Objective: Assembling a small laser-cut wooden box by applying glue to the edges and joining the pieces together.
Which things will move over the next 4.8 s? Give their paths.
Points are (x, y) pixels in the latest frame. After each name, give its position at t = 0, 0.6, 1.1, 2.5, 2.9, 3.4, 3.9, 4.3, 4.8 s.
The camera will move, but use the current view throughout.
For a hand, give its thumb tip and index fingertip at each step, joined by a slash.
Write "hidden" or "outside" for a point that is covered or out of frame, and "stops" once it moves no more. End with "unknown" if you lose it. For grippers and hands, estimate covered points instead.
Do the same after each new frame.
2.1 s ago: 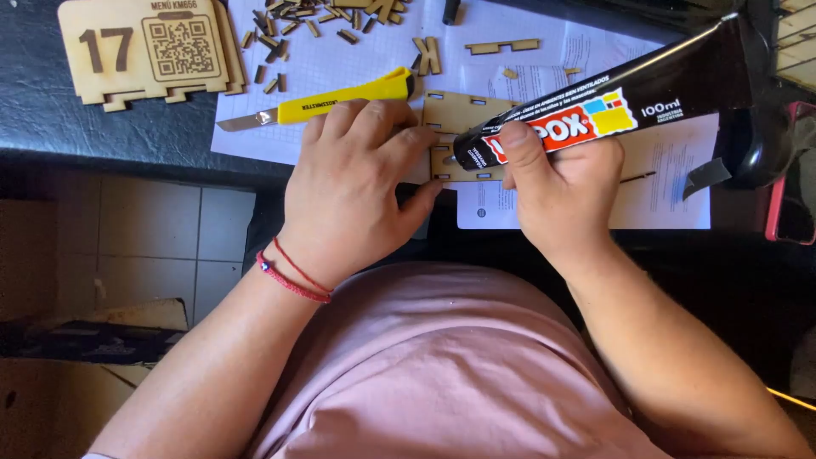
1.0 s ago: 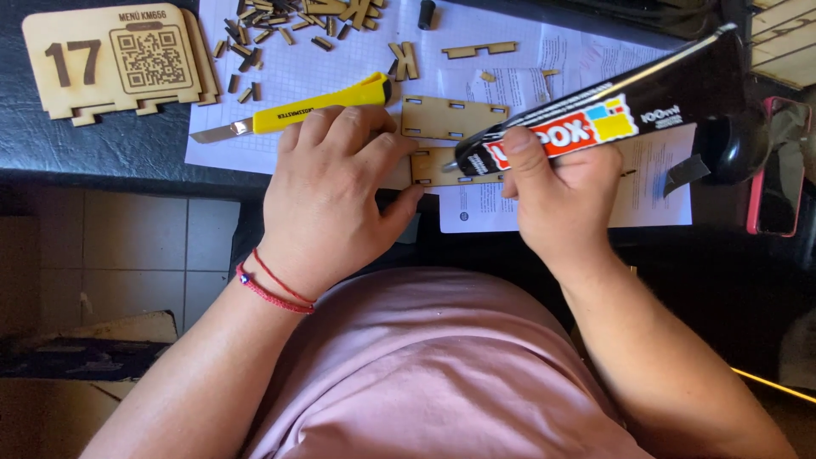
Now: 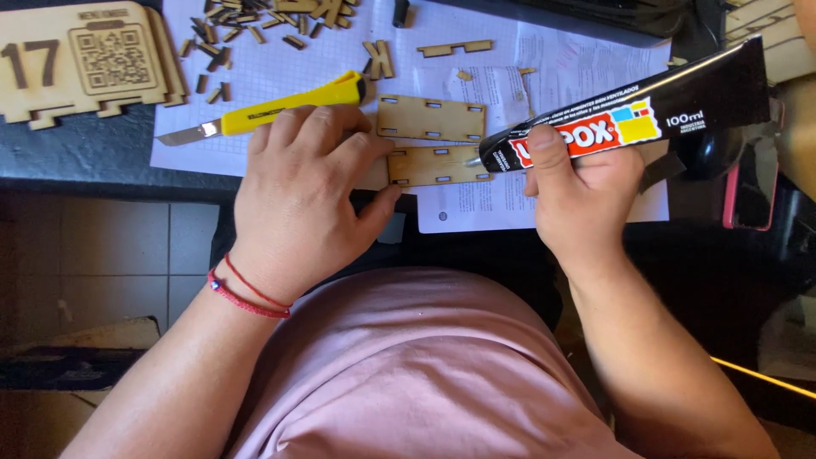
black Unipox glue tube: (621, 124) (598, 126) (643, 128) (782, 135) (660, 142) (612, 135) (618, 114) (616, 104) (605, 101)
right hand: (539, 126)/(538, 177) (515, 130)/(518, 183) (563, 127)/(553, 163) (761, 131)/(729, 104) (618, 141)/(595, 157) (615, 129)/(577, 147) (616, 111)/(600, 137) (615, 94)/(586, 114) (610, 86)/(571, 118)

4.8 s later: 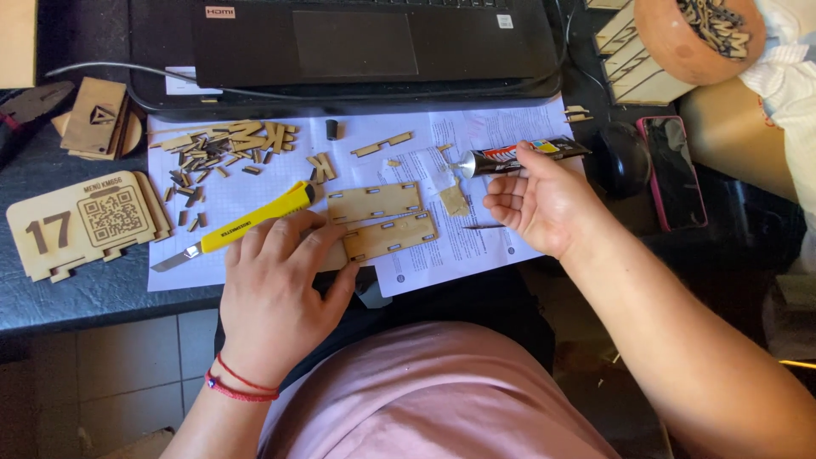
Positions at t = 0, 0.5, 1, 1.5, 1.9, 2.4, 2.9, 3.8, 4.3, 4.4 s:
slotted rectangular wooden panel: (390, 236) (386, 235) (389, 235) (390, 236) (392, 241) (425, 312) (420, 367) (406, 334) (414, 339) (412, 338)
thin wooden stick: (492, 227) (492, 227) (492, 227) (492, 227) (492, 227) (492, 227) (492, 227) (490, 307) (466, 336) (471, 325)
left hand: (355, 264)/(336, 230) (354, 262)/(336, 229) (356, 265)/(339, 230) (360, 263)/(342, 226) (359, 273)/(343, 235) (383, 359)/(353, 330) (400, 437)/(356, 359) (393, 408)/(349, 370) (400, 419)/(353, 386) (400, 420)/(352, 387)
right hand: (521, 143)/(498, 173) (525, 153)/(503, 186) (527, 172)/(502, 188) (517, 232)/(508, 208) (539, 219)/(534, 204) (490, 308)/(485, 323) (478, 344)/(479, 363) (519, 321)/(518, 319) (494, 344)/(489, 344) (499, 335)/(498, 336)

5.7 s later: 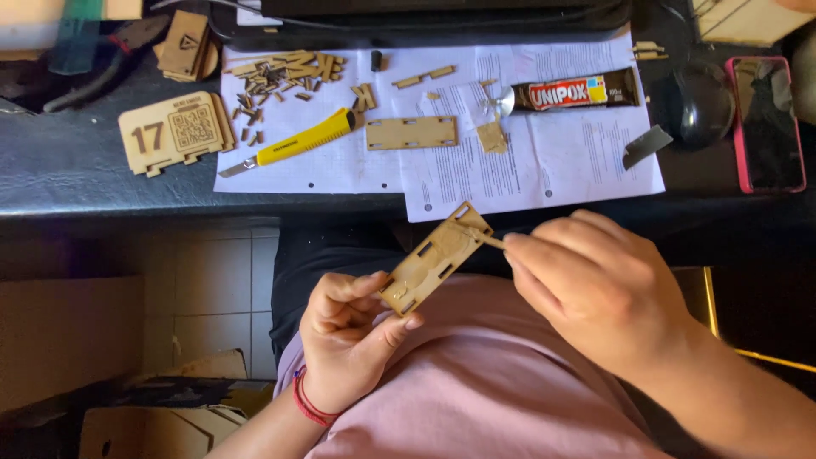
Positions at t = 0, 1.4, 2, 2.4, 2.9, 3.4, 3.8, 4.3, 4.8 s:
slotted rectangular wooden panel: (435, 259) (433, 267) (444, 269) (447, 272) (449, 273) (445, 270) (449, 274) (451, 270) (454, 268)
thin wooden stick: (496, 242) (517, 260) (525, 246) (519, 255) (499, 243) (540, 249) (543, 258) (525, 263) (488, 284)
right hand: (513, 241)/(510, 241) (531, 264)/(535, 261) (543, 247)/(545, 243) (537, 257)/(537, 253) (523, 257)/(526, 250) (558, 261)/(569, 253) (562, 267)/(564, 256) (539, 272)/(547, 262) (509, 294)/(519, 295)

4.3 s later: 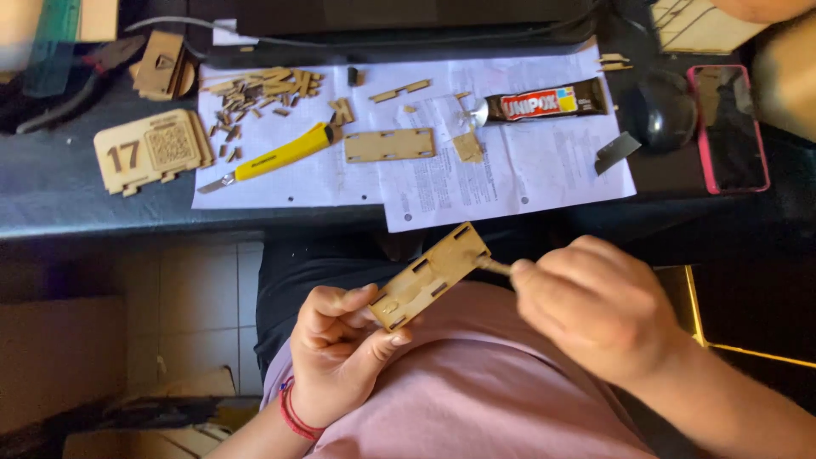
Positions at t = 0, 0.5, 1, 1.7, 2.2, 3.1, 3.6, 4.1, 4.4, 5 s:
slotted rectangular wooden panel: (430, 277) (432, 275) (431, 271) (427, 266) (430, 266) (445, 320) (455, 319) (447, 286) (438, 255) (431, 257)
thin wooden stick: (500, 268) (464, 289) (456, 267) (436, 301) (455, 269) (458, 284) (432, 277) (444, 268) (410, 297) (412, 303)
left hand: (400, 342)/(367, 303) (403, 341)/(367, 301) (404, 338)/(370, 297) (403, 334)/(365, 296) (401, 332)/(367, 292) (392, 342)/(382, 280) (406, 349)/(393, 283) (410, 345)/(379, 295) (417, 330)/(375, 288) (419, 333)/(378, 285)
right hand: (514, 276)/(519, 266) (484, 299)/(494, 299) (470, 284)/(483, 283) (459, 308)/(461, 306) (480, 275)/(481, 273) (491, 242)/(479, 257) (474, 217)/(457, 244) (476, 240)/(491, 244) (451, 300)/(442, 295) (452, 285)/(443, 296)

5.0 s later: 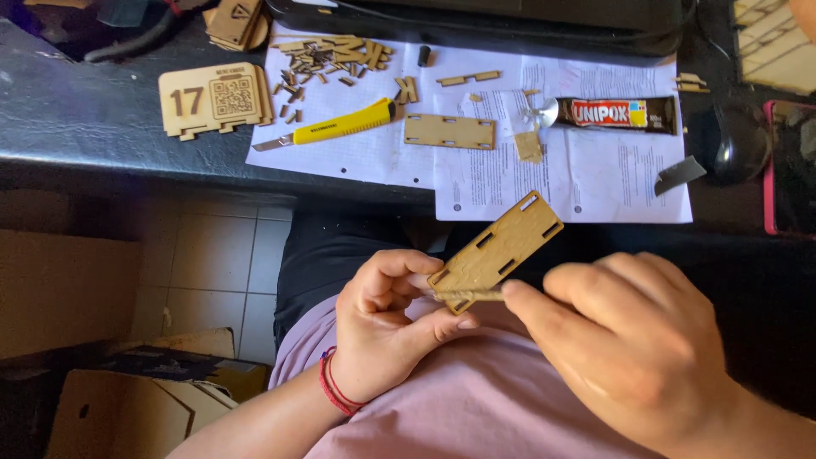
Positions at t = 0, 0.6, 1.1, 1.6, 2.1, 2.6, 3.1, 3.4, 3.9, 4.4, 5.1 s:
slotted rectangular wooden panel: (495, 252) (498, 261) (497, 261) (493, 245) (495, 259) (499, 264) (510, 296) (513, 297) (516, 300) (513, 303) (508, 315)
thin wooden stick: (478, 295) (486, 285) (501, 272) (483, 300) (491, 301) (499, 299) (498, 278) (502, 278) (510, 278) (497, 299) (602, 287)
left hand: (470, 326)/(435, 272) (458, 315)/(438, 249) (453, 315)/(433, 251) (457, 317)/(429, 259) (458, 321)/(435, 261) (457, 322)/(436, 263) (463, 332)/(456, 269) (463, 334)/(455, 268) (461, 337)/(455, 268) (464, 337)/(457, 269) (440, 336)/(436, 271)
right hand: (525, 283)/(512, 293) (529, 275)/(518, 287) (547, 263)/(533, 272) (525, 298)/(517, 300) (534, 290)/(526, 296) (540, 279)/(533, 291) (542, 254)/(524, 275) (537, 271)/(531, 285) (557, 257)/(547, 280) (537, 291)/(536, 298) (670, 280)/(644, 269)

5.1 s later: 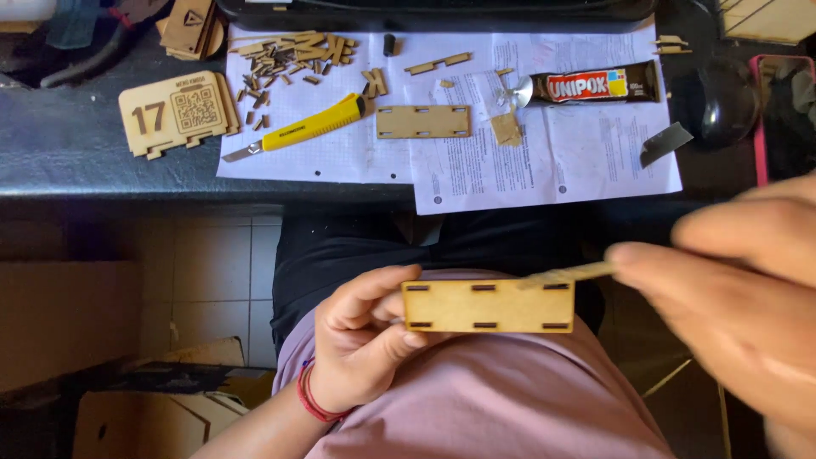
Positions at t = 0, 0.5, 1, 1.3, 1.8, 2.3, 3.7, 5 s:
slotted rectangular wooden panel: (488, 307) (454, 318) (451, 316) (442, 309) (382, 189) (432, 162) (433, 156) hidden
slotted rectangular wooden panel: (423, 122) (423, 122) (423, 122) (423, 122) (423, 122) (423, 122) (419, 127) (435, 147)
thin wooden stick: (575, 273) (600, 336) (609, 345) (595, 323) (568, 167) (541, 129) hidden (584, 112)
left hand: (420, 336)/(411, 270) (393, 337)/(382, 270) (391, 334)/(377, 273) (383, 327)/(372, 263) (347, 229)/(323, 181) (396, 190)/(389, 144) (353, 170)/(356, 171) (302, 165)/(308, 205)
right hand: (643, 259)/(615, 251) (663, 301)/(634, 317) (725, 335)/(647, 324) (685, 317)/(632, 300) (598, 181)/(587, 173) (589, 142)/(560, 141) (444, 125)/(453, 120) (448, 168)/(430, 131)

